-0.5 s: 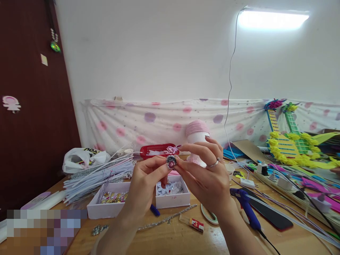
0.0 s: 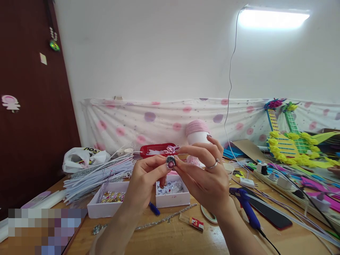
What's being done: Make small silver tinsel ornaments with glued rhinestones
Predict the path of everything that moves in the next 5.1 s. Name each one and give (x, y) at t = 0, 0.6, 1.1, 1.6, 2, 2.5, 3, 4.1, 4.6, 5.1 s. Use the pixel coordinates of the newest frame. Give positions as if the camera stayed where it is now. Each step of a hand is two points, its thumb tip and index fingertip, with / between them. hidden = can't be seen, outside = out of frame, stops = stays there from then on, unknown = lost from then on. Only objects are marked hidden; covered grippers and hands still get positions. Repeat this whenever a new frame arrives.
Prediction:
coiled silver tinsel ornament: (171, 162) (171, 163) (169, 164) (170, 162) (168, 162) (167, 165) (167, 170) (170, 166) (170, 168) (171, 169)
left hand: (177, 165)/(173, 164) (177, 165)/(175, 168) (172, 166)/(171, 174) (177, 163)/(177, 169) (177, 165)/(178, 164) (175, 172)/(176, 171) (177, 178)/(177, 170) (163, 165)/(175, 166) (166, 166)/(175, 170) (168, 168)/(173, 171)
right hand: (178, 160)/(175, 168) (180, 160)/(176, 166) (176, 167)/(172, 160) (173, 163)/(173, 162) (173, 162)/(172, 160) (173, 163)/(170, 162) (173, 167)/(167, 166) (171, 167)/(170, 162) (168, 173)/(171, 166) (169, 174)/(171, 167)

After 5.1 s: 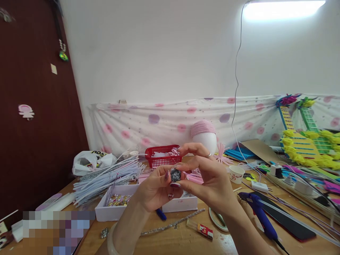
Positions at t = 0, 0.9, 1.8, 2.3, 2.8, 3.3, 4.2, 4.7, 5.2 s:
coiled silver tinsel ornament: (175, 175) (174, 173) (174, 169) (174, 170) (173, 170) (174, 170) (172, 170) (172, 171) (174, 163)
right hand: (174, 181)/(176, 173) (173, 178)/(176, 172) (174, 173)/(175, 164) (173, 172)/(176, 166) (174, 173)/(178, 166) (174, 171)/(179, 169) (171, 171)/(177, 172) (171, 173)/(181, 178) (182, 160)/(178, 162)

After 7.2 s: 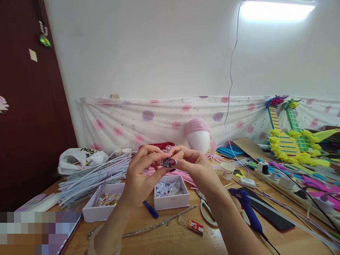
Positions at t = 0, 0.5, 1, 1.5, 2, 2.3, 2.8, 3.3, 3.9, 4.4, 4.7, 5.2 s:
coiled silver tinsel ornament: (166, 163) (166, 162) (163, 165) (167, 161) (168, 159) (168, 159) (168, 160) (168, 161) (168, 160) (154, 173) (136, 189) (95, 221)
left hand: (168, 165)/(172, 157) (168, 168)/(167, 152) (166, 167)/(166, 161) (165, 163)/(171, 156) (166, 162)/(168, 156) (163, 161)/(167, 156) (163, 160)/(168, 156) (164, 162)/(169, 158) (162, 160)/(167, 156) (152, 174)/(156, 167) (136, 191)/(139, 185) (95, 226)/(99, 219)
right hand: (169, 161)/(173, 165) (167, 165)/(171, 165) (165, 166)/(166, 167) (167, 164)/(168, 166) (169, 163)/(171, 166) (169, 162)/(168, 164) (170, 158)/(172, 161) (171, 160)/(175, 162) (171, 152)/(165, 156) (157, 172)/(159, 175) (134, 186)/(137, 194) (107, 229)/(110, 234)

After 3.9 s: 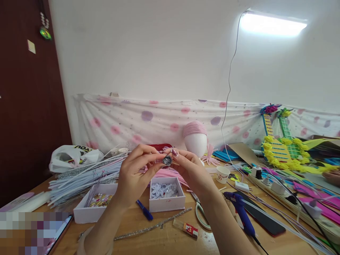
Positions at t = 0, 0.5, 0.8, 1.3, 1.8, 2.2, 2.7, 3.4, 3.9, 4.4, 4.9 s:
coiled silver tinsel ornament: (167, 161) (152, 175) (128, 192) (84, 223) (76, 234) (80, 243) (92, 245) (92, 241) (84, 229) (92, 241) hidden
coiled silver tinsel ornament: hidden hidden hidden (86, 235) (89, 236) (99, 242) hidden hidden hidden hidden hidden
silver tinsel pipe cleaner: (155, 227) (155, 227) (155, 227) (155, 227) (155, 227) (155, 227) (155, 227) (155, 227) (151, 222) (158, 219) (153, 203)
left hand: (161, 161)/(166, 157) (150, 175)/(155, 167) (133, 191)/(136, 185) (87, 227)/(91, 219) (78, 238)/(84, 225) (88, 245)/(89, 236) (99, 247)/(103, 235) (98, 242)/(98, 235) (87, 231)/(88, 224) (93, 241)/(99, 227) (129, 203)/(134, 213)
right hand: (171, 153)/(165, 156) (156, 172)/(158, 176) (132, 186)/(134, 194) (100, 231)/(102, 235) (90, 241)/(91, 239) (97, 241)/(101, 246) (102, 241)/(103, 244) (102, 245)/(103, 239) (154, 219)/(150, 220) (145, 224)/(141, 227) (152, 198)/(150, 199)

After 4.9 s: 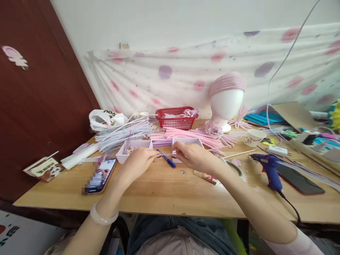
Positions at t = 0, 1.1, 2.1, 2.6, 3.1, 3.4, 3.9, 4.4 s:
silver tinsel pipe cleaner: (178, 157) (193, 120) (197, 123) (192, 124) (192, 114) (182, 113) (190, 114) (188, 118)
left hand: (156, 154)/(161, 162) (181, 121)/(184, 126) (179, 120)/(182, 124) (181, 125)/(180, 132) (180, 110)/(178, 115) (180, 96)/(179, 102) (179, 114)/(181, 116) (178, 123)/(179, 128)
right hand: (176, 153)/(175, 154) (191, 117)/(189, 122) (208, 100)/(206, 87) (190, 117)/(187, 122) (192, 116)/(190, 126) (181, 117)/(182, 126) (195, 115)/(191, 122) (194, 114)/(191, 121)

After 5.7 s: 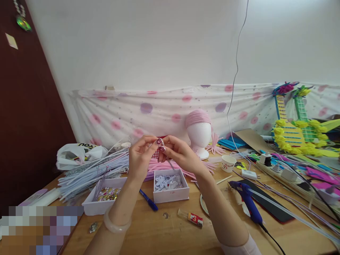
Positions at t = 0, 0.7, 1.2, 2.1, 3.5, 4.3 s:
silver tinsel pipe cleaner: (172, 166) (171, 148) (169, 145) (166, 145) (180, 178) (166, 157)
left hand: (159, 141)/(157, 142) (158, 145)/(164, 141) (157, 144)/(166, 141) (155, 142)/(164, 138) (155, 139)/(162, 143) (160, 155)/(161, 158)
right hand: (158, 149)/(159, 150) (168, 146)/(166, 148) (169, 145)/(166, 146) (166, 145)/(163, 146) (156, 149)/(158, 152) (169, 157)/(169, 165)

